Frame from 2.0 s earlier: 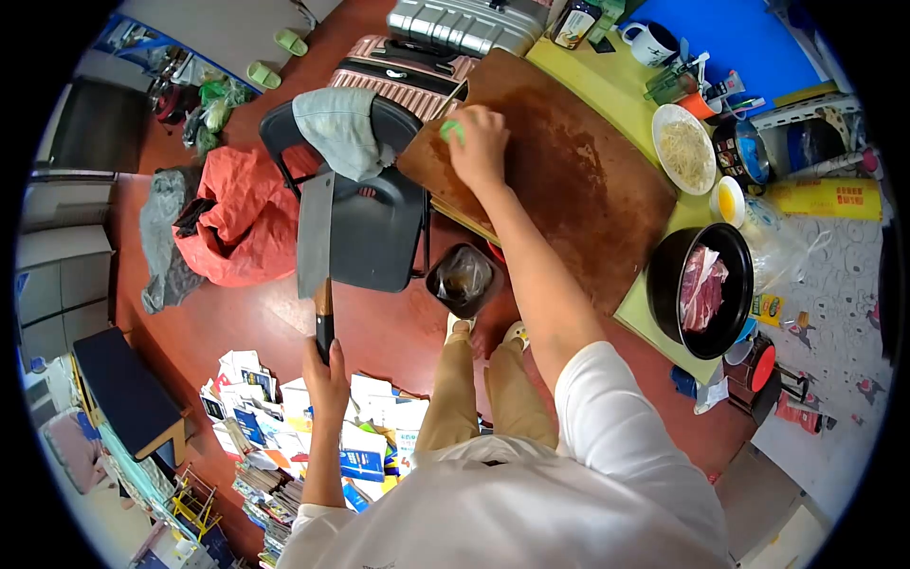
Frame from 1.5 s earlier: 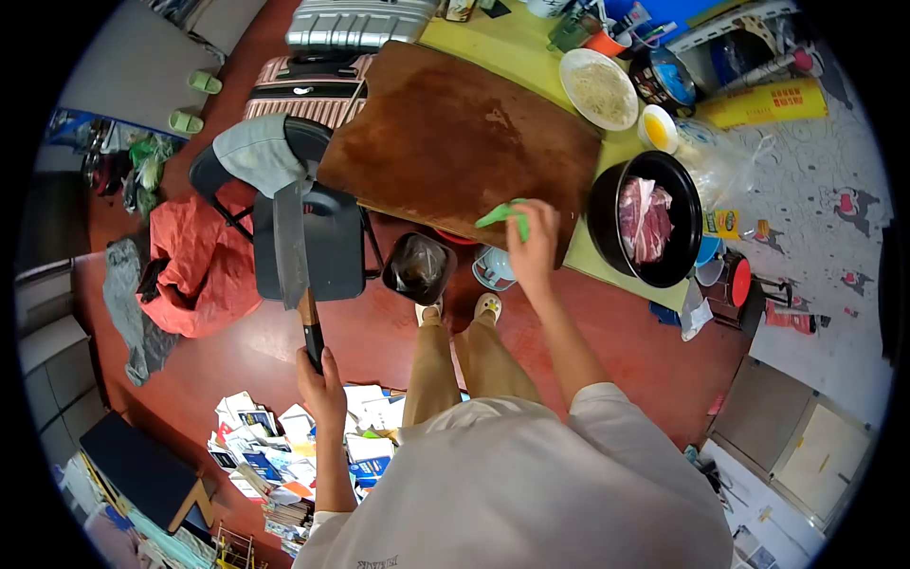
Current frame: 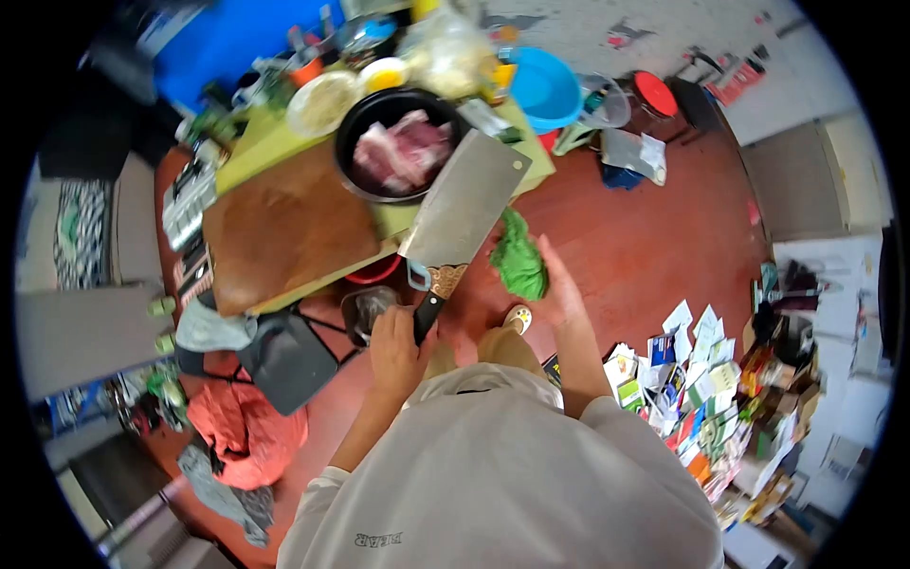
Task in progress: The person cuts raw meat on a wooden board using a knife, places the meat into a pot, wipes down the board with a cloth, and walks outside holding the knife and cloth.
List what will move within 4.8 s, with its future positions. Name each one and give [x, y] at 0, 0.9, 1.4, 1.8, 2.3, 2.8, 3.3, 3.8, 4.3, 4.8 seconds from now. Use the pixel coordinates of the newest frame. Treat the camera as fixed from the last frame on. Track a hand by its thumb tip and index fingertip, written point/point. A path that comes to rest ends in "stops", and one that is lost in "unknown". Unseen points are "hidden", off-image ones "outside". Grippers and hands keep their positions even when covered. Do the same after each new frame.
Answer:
steel cleaver with black handle: [461, 213] [780, 300] [800, 312] [821, 282] [831, 281] [839, 284] [840, 285] [840, 285] [841, 274] [838, 239]
green cloth: [518, 260] [773, 313] [795, 315] [817, 283] [829, 281] [837, 283] [839, 281] [839, 283] [841, 277] [838, 247]
brown door with cream panel: [818, 178] [818, 178] [818, 178] [818, 178] [818, 178] [818, 178] [846, 197] [850, 202] [855, 212] [784, 145]
left hand: [431, 327]/[415, 311] [747, 213]/[745, 211] [781, 214]/[779, 212] [748, 178]/[746, 180] [811, 209]/[810, 209] [844, 222]/[840, 222] [851, 232]/[847, 229] [851, 228]/[850, 230] [849, 230]/[846, 232] [831, 222]/[829, 225]
right hand: [543, 235]/[508, 234] [783, 307]/[778, 303] [802, 317]/[799, 315] [822, 286]/[819, 284] [832, 284]/[830, 283] [840, 287]/[838, 286] [842, 287]/[840, 286] [842, 287]/[839, 286] [841, 277]/[841, 277] [839, 242]/[837, 241]

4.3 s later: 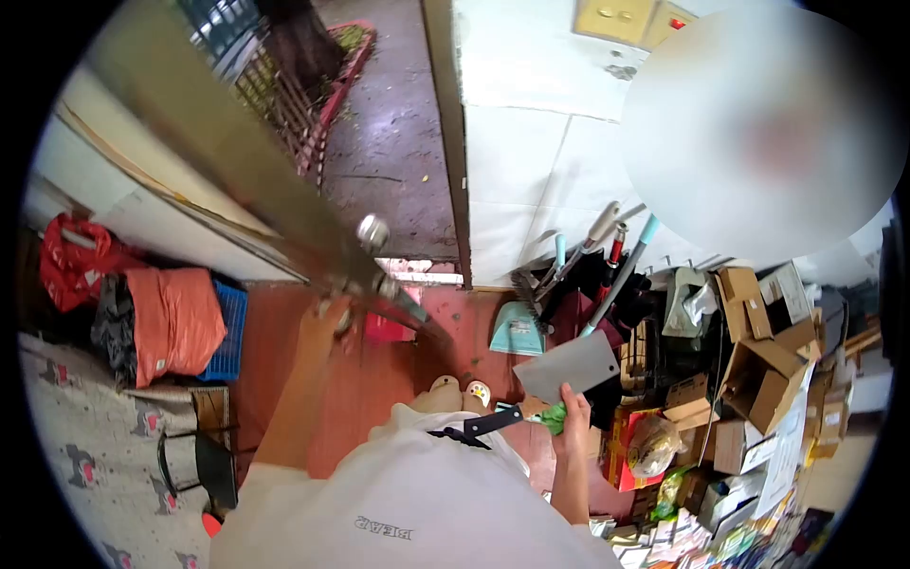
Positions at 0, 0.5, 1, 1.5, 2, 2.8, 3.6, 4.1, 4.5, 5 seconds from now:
steel cleaver with black handle: [557, 373] [421, 281] [355, 164] [345, 97] [364, 52] [398, 13] outside outside outside outside
green cloth: [552, 417] [444, 316] [370, 180] [354, 106] [368, 60] [397, 17] outside outside outside outside
brown door with cream panel: [242, 192] [214, 372] [214, 372] [214, 372] [214, 372] hidden hidden hidden hidden hidden
left hand: [334, 297]/[348, 306] [306, 420]/[320, 421] [317, 377]/[328, 383] [285, 274]/[292, 282] [282, 196]/[288, 203] [322, 87]/[322, 87] [360, 20]/[360, 20] [366, 18]/[366, 19] [363, 9]/[364, 8] outside
right hand: [566, 388]/[562, 394] [434, 286]/[430, 286] [362, 160]/[359, 169] [350, 93]/[348, 98] [368, 50]/[367, 54] [400, 11]/[400, 13] outside outside outside outside

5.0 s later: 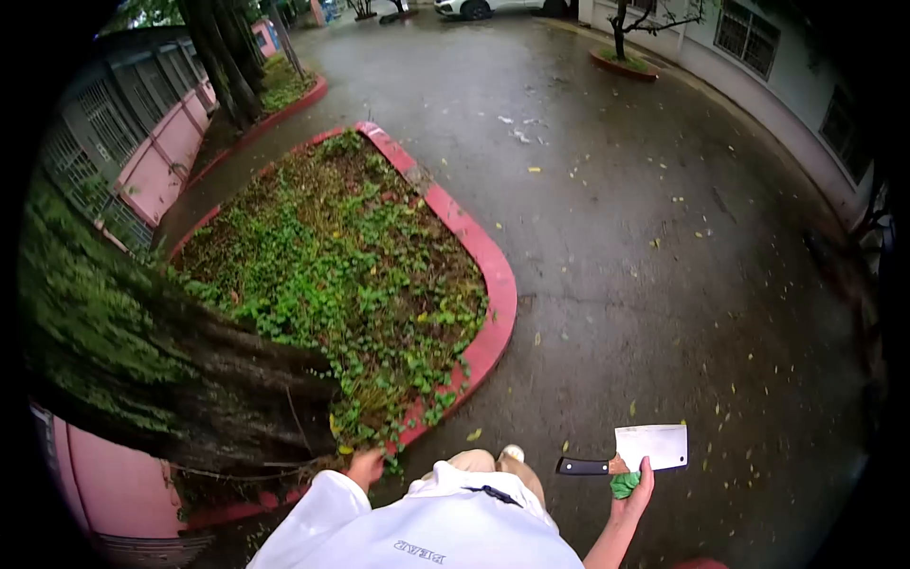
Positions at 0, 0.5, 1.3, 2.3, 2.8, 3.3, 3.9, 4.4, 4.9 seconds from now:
steel cleaver with black handle: [640, 450] [668, 238] [565, 84] [463, 38] [434, 31] [409, 28] [391, 24] [375, 24] [360, 24]
green cloth: [624, 485] [668, 261] [572, 90] [468, 39] [438, 32] [412, 28] [392, 24] [376, 24] [362, 24]
left hand: [384, 443]/[379, 448] [460, 294]/[464, 299] [485, 205]/[490, 210] [438, 100]/[440, 103] [392, 74]/[393, 75] [381, 70]/[382, 69] [360, 58]/[360, 58] [355, 57]/[354, 58] [339, 55]/[339, 55]
right hand: [648, 460]/[643, 453] [676, 239]/[668, 240] [570, 82]/[567, 86] [466, 36]/[465, 39] [436, 30]/[435, 33] [411, 26]/[410, 28] [392, 22]/[392, 24] [376, 22]/[375, 24] [361, 22]/[361, 24]

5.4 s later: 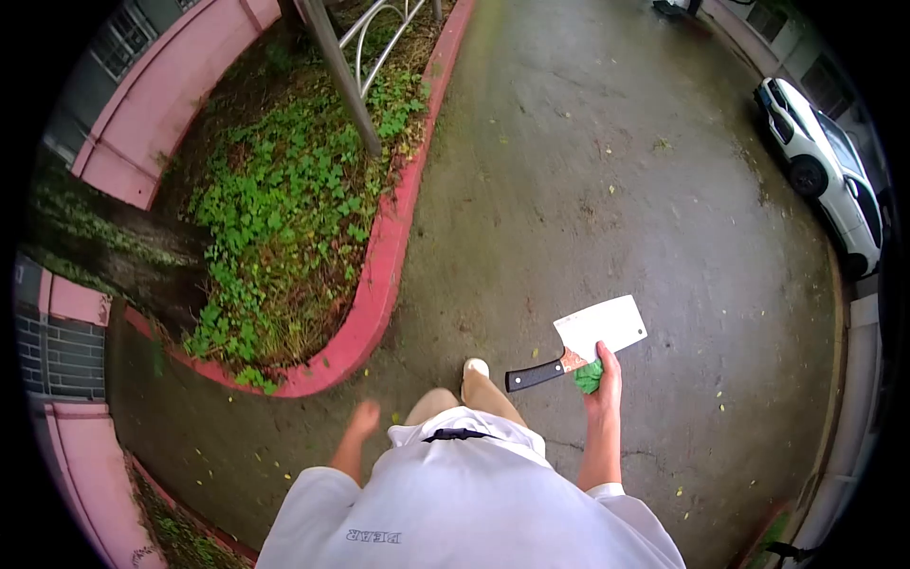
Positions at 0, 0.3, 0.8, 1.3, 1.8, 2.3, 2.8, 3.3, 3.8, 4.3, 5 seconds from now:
steel cleaver with black handle: [591, 331] [574, 173] [555, 58] [533, 3] outside outside outside outside outside outside outside
green cloth: [589, 376] [578, 204] [555, 69] [534, 8] outside outside outside outside outside outside outside
left hand: [379, 406]/[377, 409] [363, 385]/[365, 391] [429, 70]/[431, 74] [436, 70]/[437, 72] outside outside/[460, 2] outside outside outside outside outside
right hand: [602, 345]/[594, 341] [585, 179]/[578, 181] [560, 58]/[556, 63] [537, 3]/[534, 6] outside outside outside outside outside outside outside

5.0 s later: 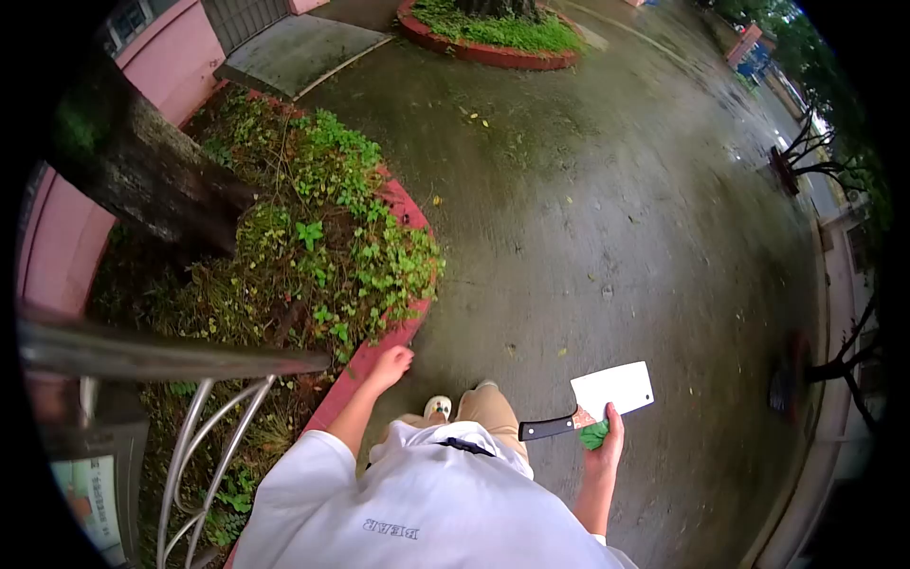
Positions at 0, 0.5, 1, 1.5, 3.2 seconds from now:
steel cleaver with black handle: [603, 394] [584, 126] [534, 41] outside outside
green cloth: [593, 434] [593, 147] [541, 49] outside outside
left hand: [409, 354]/[412, 356] [391, 315]/[389, 319] [413, 123]/[413, 128] [398, 69]/[400, 73] outside
right hand: [612, 407]/[603, 398] [594, 130]/[587, 132] [540, 39]/[536, 43] outside outside

